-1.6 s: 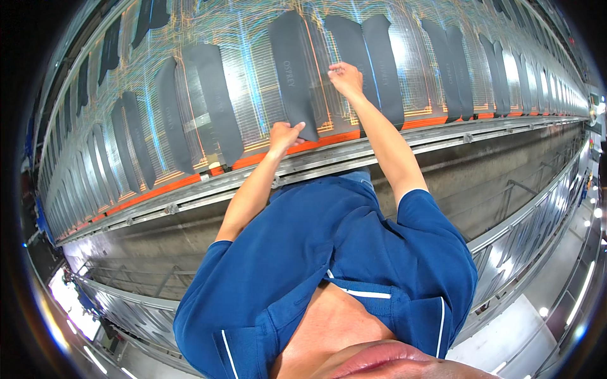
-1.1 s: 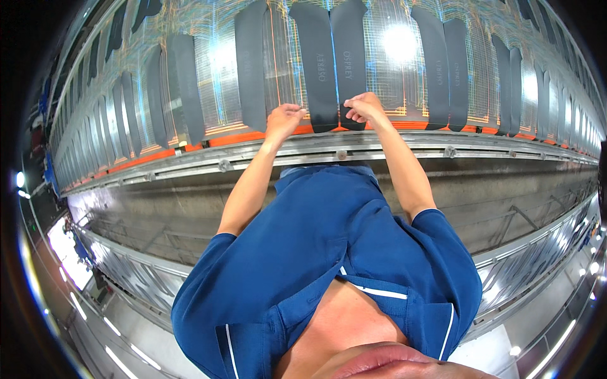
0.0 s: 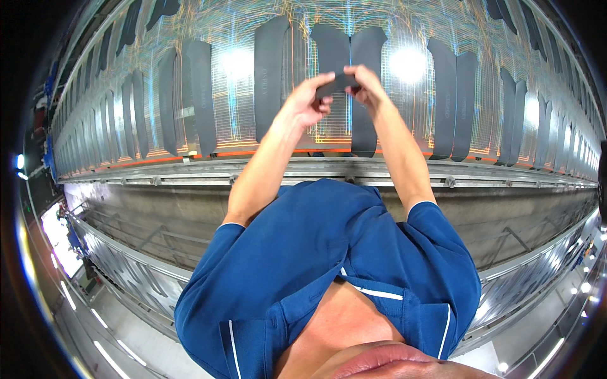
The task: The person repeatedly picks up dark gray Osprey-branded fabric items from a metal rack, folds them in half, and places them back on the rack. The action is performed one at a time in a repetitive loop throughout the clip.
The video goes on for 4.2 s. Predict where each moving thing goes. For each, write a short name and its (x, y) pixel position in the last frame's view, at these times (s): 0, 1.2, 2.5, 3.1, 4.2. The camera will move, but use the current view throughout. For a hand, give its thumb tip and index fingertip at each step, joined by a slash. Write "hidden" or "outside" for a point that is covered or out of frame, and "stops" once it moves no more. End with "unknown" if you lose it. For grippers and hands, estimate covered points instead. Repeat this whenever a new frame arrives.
dark gray Osprey fabric strip: (333, 71) (309, 65) (312, 79) stops
dark gray Osprey fabric strip: (366, 62) (366, 62) (364, 93) (370, 84) (375, 56)
left hand: (334, 73)/(326, 82) (313, 116)/(316, 119) (347, 135)/(342, 136) (360, 122)/(355, 128) (371, 58)/(365, 66)
right hand: (348, 67)/(347, 71) (316, 36)/(316, 37) (377, 131)/(377, 134) (378, 114)/(372, 132) (371, 59)/(366, 61)

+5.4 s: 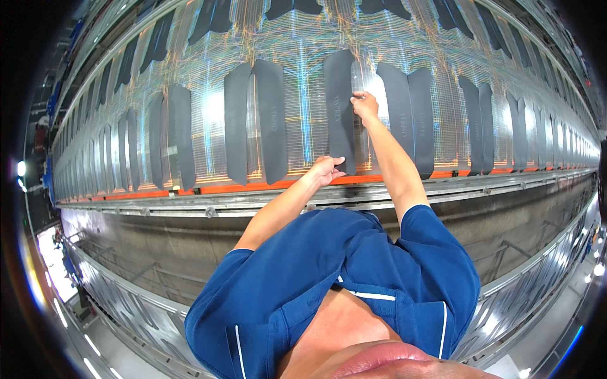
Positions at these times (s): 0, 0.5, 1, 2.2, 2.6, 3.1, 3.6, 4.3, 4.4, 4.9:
dark gray Osprey fabric strip: (398, 112) (398, 112) (398, 122) (398, 101) (402, 84) (369, 106) (370, 112) (359, 109) stops
left hand: (344, 158)/(343, 157) (371, 167)/(374, 176) (398, 155)/(395, 165) (418, 101)/(417, 107) (432, 70)/(434, 77) (383, 141)/(377, 140) (377, 157)/(371, 153) (411, 160)/(403, 162) (413, 160)/(406, 163) (418, 152)/(414, 159)
right hand: (354, 99)/(355, 94) (410, 134)/(407, 133) (417, 147)/(413, 150) (403, 94)/(405, 102) (400, 55)/(400, 57) (374, 88)/(374, 88) (391, 93)/(393, 85) (434, 159)/(433, 165) (430, 160)/(431, 166) (425, 146)/(430, 157)

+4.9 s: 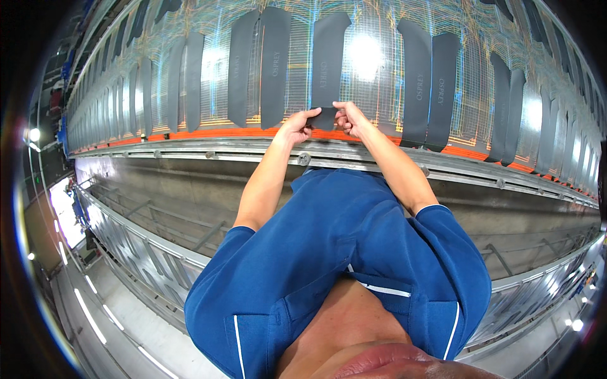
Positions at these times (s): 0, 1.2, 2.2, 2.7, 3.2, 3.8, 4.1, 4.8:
dark gray Osprey fabric strip: (327, 70) (324, 32) (359, 63) (365, 68) (359, 64) stops
left hand: (320, 108)/(316, 115) (298, 35)/(302, 41) (353, 112)/(357, 107) (351, 118)/(352, 114) (348, 119)/(344, 133) (404, 121)/(398, 125) (411, 126)/(406, 132) (421, 107)/(417, 112)
right hand: (334, 102)/(339, 115) (340, 36)/(332, 47) (371, 43)/(374, 35) (380, 48)/(381, 37) (421, 87)/(419, 81) (430, 119)/(426, 124) (432, 114)/(429, 121) (434, 107)/(427, 124)

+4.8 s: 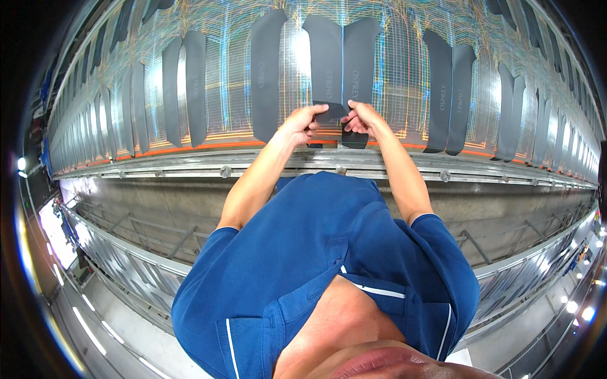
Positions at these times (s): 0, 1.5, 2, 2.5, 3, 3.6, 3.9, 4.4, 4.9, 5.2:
dark gray Osprey fabric strip: (327, 74) (301, 49) (308, 69) stops
dark gray Osprey fabric strip: (358, 74) (358, 74) (358, 74) (358, 74) (360, 85) (366, 76) (366, 67) (364, 58) (385, 53) (388, 71)
left hand: (325, 106)/(322, 112) (289, 91)/(294, 103) (304, 122)/(302, 124) (302, 124)/(293, 134) (341, 128)/(332, 129) (358, 102)/(354, 110) (356, 93)/(354, 101) (360, 62)/(361, 74) (392, 95)/(389, 106) (387, 120)/(383, 124)
right hand: (350, 101)/(345, 120) (311, 16)/(311, 17) (316, 42)/(323, 36) (380, 82)/(378, 82) (385, 124)/(382, 126) (376, 97)/(366, 115) (362, 86)/(357, 91) (366, 47)/(361, 53) (385, 6)/(383, 8) (389, 48)/(395, 42)

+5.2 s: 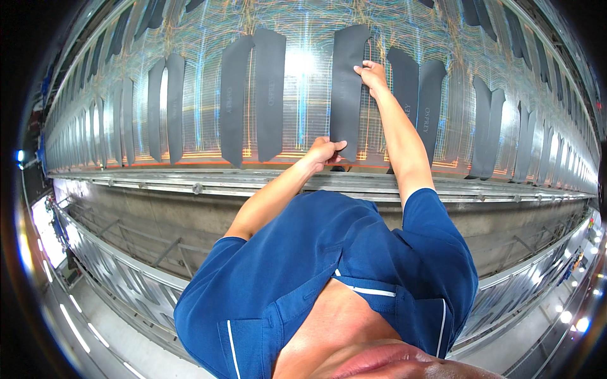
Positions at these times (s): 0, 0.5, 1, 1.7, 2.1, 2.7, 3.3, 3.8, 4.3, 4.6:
dark gray Osprey fabric strip: (404, 90) (404, 90) (404, 90) (404, 90) (421, 120) (428, 107) (432, 96) (427, 80) (381, 93) (381, 96)
left hand: (346, 142)/(342, 146) (345, 147)/(344, 149) (340, 147)/(337, 152) (363, 154)/(361, 163) (396, 153)/(390, 157) (417, 124)/(410, 129) (438, 106)/(433, 113) (425, 108)/(422, 118) (372, 141)/(371, 141) (373, 142)/(373, 146)
right hand: (354, 69)/(362, 62) (353, 72)/(359, 60) (354, 69)/(361, 60) (427, 128)/(424, 125) (422, 138)/(418, 139) (416, 112)/(405, 127) (412, 84)/(411, 88) (415, 24)/(414, 29) (380, 69)/(383, 62) (389, 69)/(392, 66)

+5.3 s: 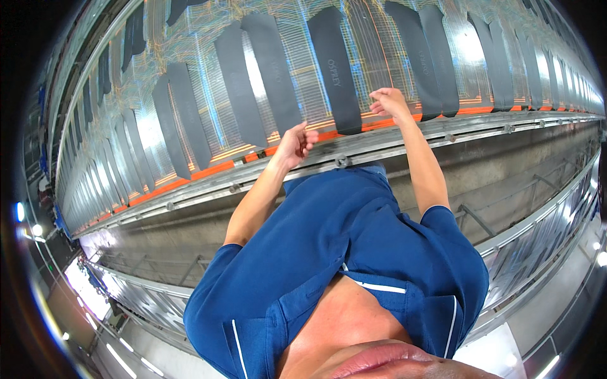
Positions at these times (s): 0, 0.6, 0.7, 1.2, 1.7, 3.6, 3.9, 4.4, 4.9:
dark gray Osprey fabric strip: (335, 71) (340, 69) (340, 67) (336, 45) (341, 30) (361, 49) (369, 50) stops
left hand: (305, 122)/(315, 134) (342, 114)/(341, 122) (342, 109)/(339, 117) (333, 66)/(331, 75) (329, 7)/(336, 18) (370, 104)/(372, 110) (375, 106)/(376, 122) (420, 102)/(416, 108) (433, 85)/(430, 92)
right hand: (375, 93)/(372, 96) (371, 95)/(369, 100) (369, 92)/(368, 99) (351, 63)/(343, 86) outside/(321, 3) (394, 42)/(391, 32) (445, 83)/(445, 75) (447, 88)/(442, 84) (446, 82)/(442, 90)

